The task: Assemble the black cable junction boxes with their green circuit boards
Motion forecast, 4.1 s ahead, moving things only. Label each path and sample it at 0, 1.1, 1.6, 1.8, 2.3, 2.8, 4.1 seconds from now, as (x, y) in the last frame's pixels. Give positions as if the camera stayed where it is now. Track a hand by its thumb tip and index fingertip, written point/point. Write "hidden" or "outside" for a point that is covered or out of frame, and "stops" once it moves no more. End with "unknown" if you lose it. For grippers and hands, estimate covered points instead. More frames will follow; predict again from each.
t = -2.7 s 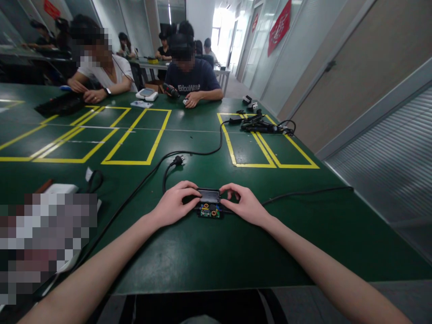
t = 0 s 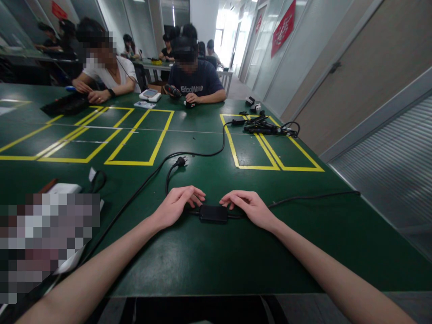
black junction box lid: (214, 212) (211, 202) (212, 199) (213, 202) (214, 210) (215, 209) (317, 156)
black junction box base: (213, 221) (211, 209) (212, 207) (213, 209) (214, 215) (215, 216) (315, 160)
left hand: (197, 186)/(205, 198) (207, 209)/(211, 196) (206, 209)/(210, 196) (207, 210)/(210, 199) (213, 217)/(208, 211) (214, 218)/(211, 208) (210, 218)/(213, 215)
right hand: (227, 196)/(220, 204) (220, 207)/(211, 198) (218, 211)/(210, 195) (215, 212)/(211, 198) (214, 218)/(216, 208) (218, 218)/(214, 207) (311, 158)/(323, 159)

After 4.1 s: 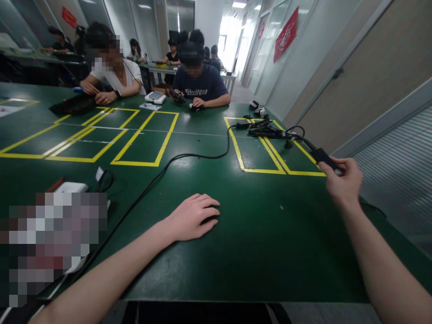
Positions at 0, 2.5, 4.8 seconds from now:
black junction box lid: (325, 160) (313, 171) hidden
black junction box base: (324, 165) (313, 176) (306, 177)
right hand: (319, 162)/(332, 163) (309, 178)/(312, 179) (315, 173)/(317, 172)

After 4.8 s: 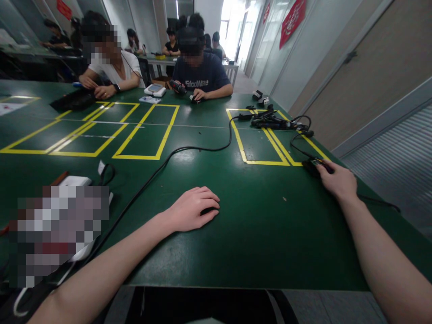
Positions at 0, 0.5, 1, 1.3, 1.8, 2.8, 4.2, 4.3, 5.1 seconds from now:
black junction box base: (310, 168) (295, 169) (280, 171) (234, 194) (213, 222) (220, 209) stops
green circuit board with black cable: (319, 164) (303, 165) (288, 167) (239, 185) (212, 215) (216, 203) (214, 199) stops
left hand: (218, 211)/(218, 213) (218, 212)/(218, 213) (218, 212)/(218, 213) (218, 209)/(226, 199) (220, 230)/(218, 203) (215, 215)/(222, 193) (202, 196)/(196, 197) stops

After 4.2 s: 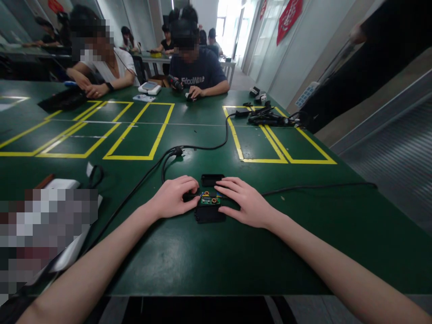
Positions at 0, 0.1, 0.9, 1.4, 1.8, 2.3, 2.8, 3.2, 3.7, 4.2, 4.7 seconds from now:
green circuit board with black cable: (210, 199) (210, 199) (209, 197) (209, 197) (209, 192) (213, 209) stops
left hand: (197, 196)/(191, 198) (197, 196)/(192, 197) (196, 197)/(191, 198) (198, 195)/(192, 197) (197, 192)/(191, 195) (193, 205)/(190, 209) (195, 201)/(195, 203) (195, 200)/(194, 203) (197, 202)/(194, 207) (198, 201)/(197, 208) (203, 194)/(204, 185)
right hand: (218, 209)/(211, 189) (218, 210)/(210, 192) (226, 204)/(213, 188) (223, 205)/(211, 190) (235, 194)/(235, 197) (233, 204)/(234, 208) (231, 202)/(227, 202) (232, 201)/(227, 201) (232, 208)/(229, 205) (226, 211)/(231, 211) (222, 193)/(215, 188)

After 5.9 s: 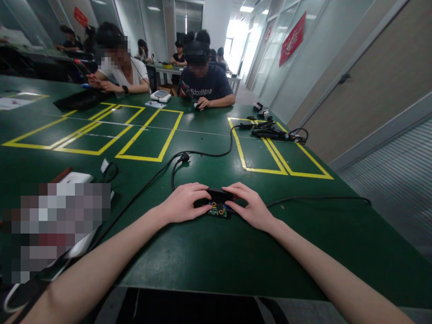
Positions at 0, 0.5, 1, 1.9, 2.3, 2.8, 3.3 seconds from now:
black junction box lid: (219, 195) (220, 201) (217, 206) stops
left hand: (210, 207)/(210, 203) (208, 214)/(203, 206) (207, 215)/(209, 204) (217, 214)/(215, 203) (219, 212)/(216, 200) (220, 216)/(217, 202) (217, 213)/(213, 205)
right hand: (227, 202)/(219, 191) (226, 205)/(222, 202) (225, 220)/(226, 212) (222, 213)/(217, 203) (221, 211)/(218, 202) (221, 214)/(220, 205) (222, 213)/(219, 206)

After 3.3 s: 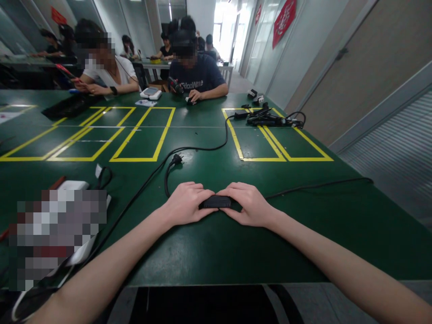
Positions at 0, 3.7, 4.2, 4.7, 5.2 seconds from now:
black junction box lid: (217, 201) (321, 159) hidden hidden hidden
black junction box base: (217, 207) (312, 163) (285, 176) (251, 192) (207, 213)
left hand: (217, 207)/(212, 200) (214, 198)/(209, 200) (213, 198)/(209, 200) (213, 198)/(210, 201) (214, 207)/(219, 196)
right hand: (222, 207)/(218, 200) (309, 161)/(317, 160) unknown

